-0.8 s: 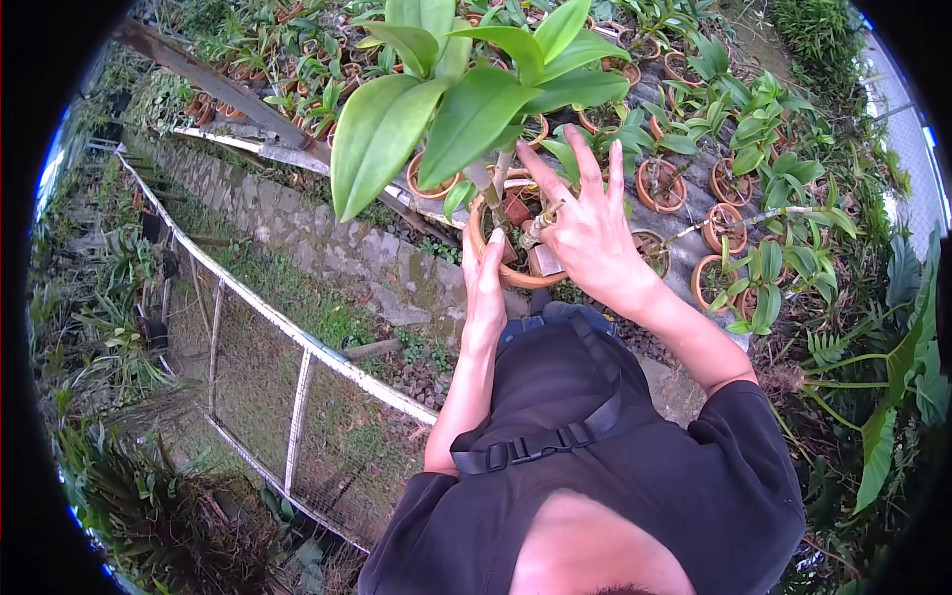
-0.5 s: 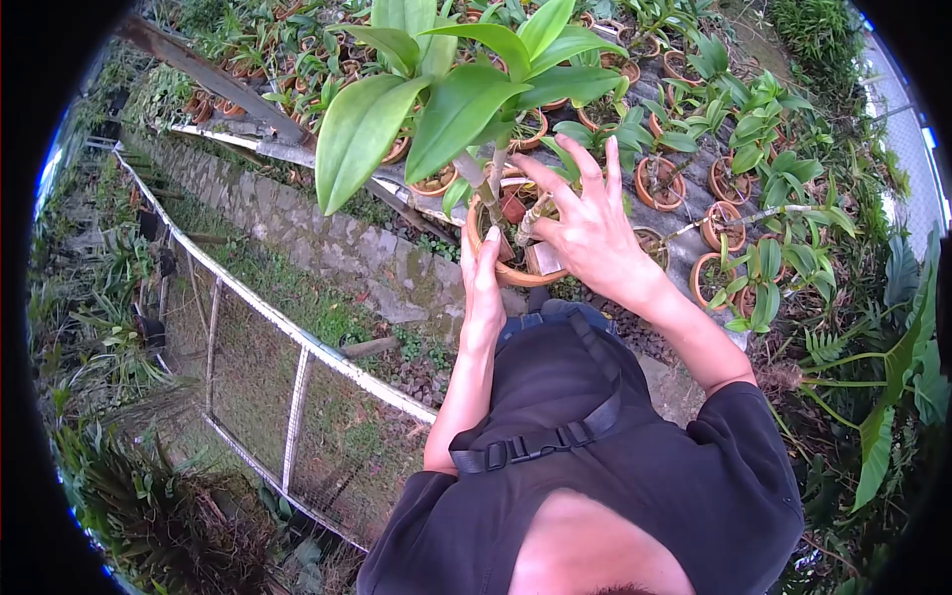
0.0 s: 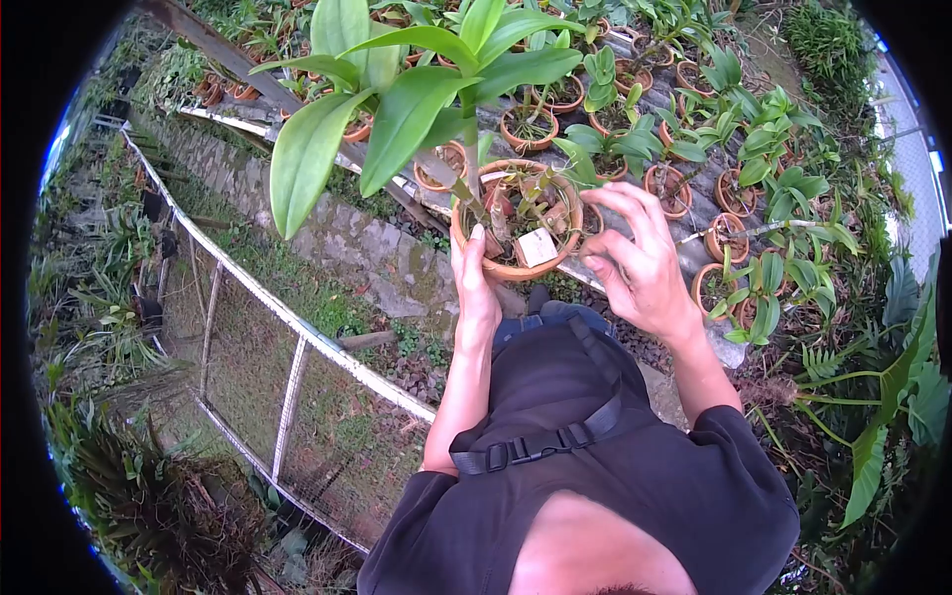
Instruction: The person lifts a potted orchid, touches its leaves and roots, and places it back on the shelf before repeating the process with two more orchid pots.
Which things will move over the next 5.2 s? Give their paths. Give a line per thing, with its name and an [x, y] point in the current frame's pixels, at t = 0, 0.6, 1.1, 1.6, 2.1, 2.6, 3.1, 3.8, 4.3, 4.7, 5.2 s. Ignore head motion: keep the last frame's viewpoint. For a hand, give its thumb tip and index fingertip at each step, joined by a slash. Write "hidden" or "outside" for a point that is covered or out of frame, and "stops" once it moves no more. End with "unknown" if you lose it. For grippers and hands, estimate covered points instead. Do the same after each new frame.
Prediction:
leafy orchid in terracotta pot: [506, 205] [488, 212] [430, 215] [391, 245] [370, 248] [372, 254] [380, 259] [371, 264] [370, 263] [355, 256] [398, 271]
left hand: [472, 233]/[467, 209] [467, 248]/[443, 222] [357, 255]/[407, 221] [331, 257]/[369, 239] [334, 265]/[356, 239] [334, 273]/[359, 246] [329, 281]/[348, 253] [332, 283]/[350, 254] [330, 282]/[346, 250] [333, 280]/[355, 249] [337, 266]/[374, 248]
right hand: [593, 263]/[599, 248] [561, 218]/[543, 194] [490, 199]/[481, 193] [428, 208]/[428, 200] [382, 263]/[390, 250] [381, 273]/[384, 217] [394, 236]/[387, 231] [370, 292]/[375, 235] [370, 276]/[367, 240] [383, 266]/[390, 247] [384, 282]/[373, 264]

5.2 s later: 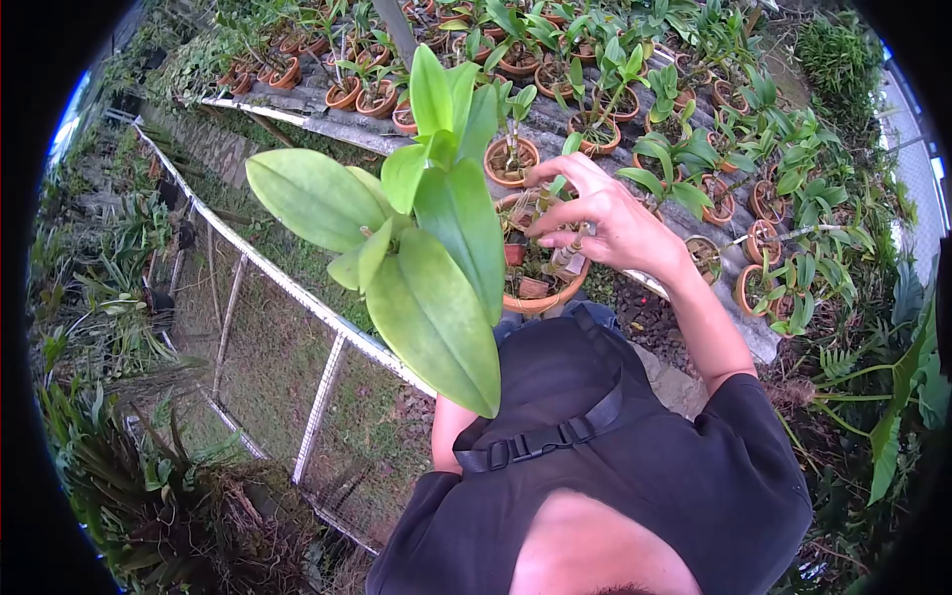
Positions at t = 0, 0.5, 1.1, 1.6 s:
right hand: [557, 244]/[549, 224] [562, 259]/[543, 254] [564, 260]/[564, 215] [564, 257]/[567, 220]

